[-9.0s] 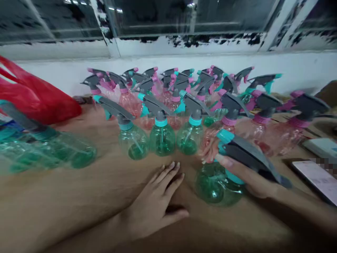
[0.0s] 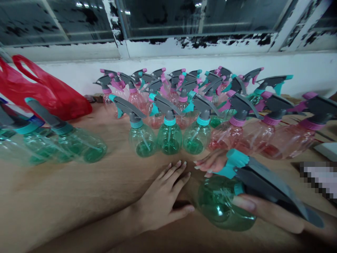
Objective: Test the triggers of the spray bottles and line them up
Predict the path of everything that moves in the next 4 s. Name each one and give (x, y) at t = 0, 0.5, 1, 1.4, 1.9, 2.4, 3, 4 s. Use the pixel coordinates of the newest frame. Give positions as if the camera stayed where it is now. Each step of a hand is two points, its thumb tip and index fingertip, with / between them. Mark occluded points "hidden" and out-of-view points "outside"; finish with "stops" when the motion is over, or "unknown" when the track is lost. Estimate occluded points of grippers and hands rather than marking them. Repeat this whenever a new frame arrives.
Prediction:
green spray bottle with grey and teal trigger: hidden hidden (231, 202) (154, 208) (93, 183) (110, 149) (109, 141) (110, 137)
green spray bottle with grey and teal trigger: (141, 135) (141, 135) (141, 135) (141, 135) (141, 135) (136, 141) (143, 140) (183, 186)
left hand: (193, 210)/(191, 175) (193, 209)/(190, 175) (196, 219)/(194, 173) (169, 227)/(155, 186) (101, 197)/(86, 171) (110, 160)/(98, 144) (112, 151)/(95, 131) (189, 223)/(172, 181)

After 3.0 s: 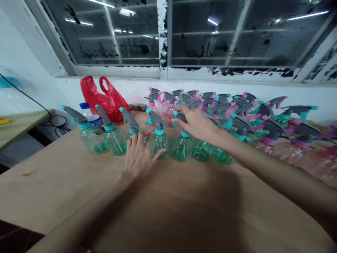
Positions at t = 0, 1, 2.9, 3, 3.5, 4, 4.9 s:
green spray bottle with grey and teal trigger: (182, 143) (221, 187) (259, 181) stops
left hand: (165, 148)/(153, 132) (234, 215)/(217, 178) (239, 204)/(231, 178) stops
right hand: (178, 120)/(175, 111) (259, 183)/(233, 152) (262, 157)/(246, 144) (261, 157)/(244, 147) (262, 157)/(246, 144) (260, 159)/(246, 145) unknown

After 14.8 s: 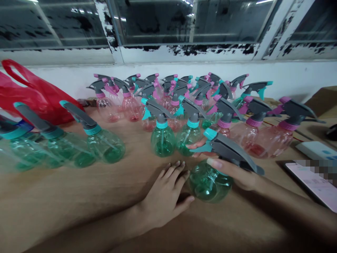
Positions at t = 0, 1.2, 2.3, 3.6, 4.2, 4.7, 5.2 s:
green spray bottle with grey and teal trigger: (213, 176) (213, 176) (213, 176) (213, 175) (215, 176) (214, 178) (178, 177)
left hand: (194, 199)/(190, 175) (192, 198)/(189, 174) (194, 199)/(190, 174) (193, 199)/(189, 174) (192, 198)/(188, 174) (191, 197)/(189, 175) (154, 220)/(157, 192)
right hand: (208, 163)/(190, 147) (204, 160)/(196, 146) (205, 162)/(196, 147) (203, 161)/(195, 148) (205, 160)/(198, 153) (209, 181)/(206, 162) (176, 188)/(184, 158)

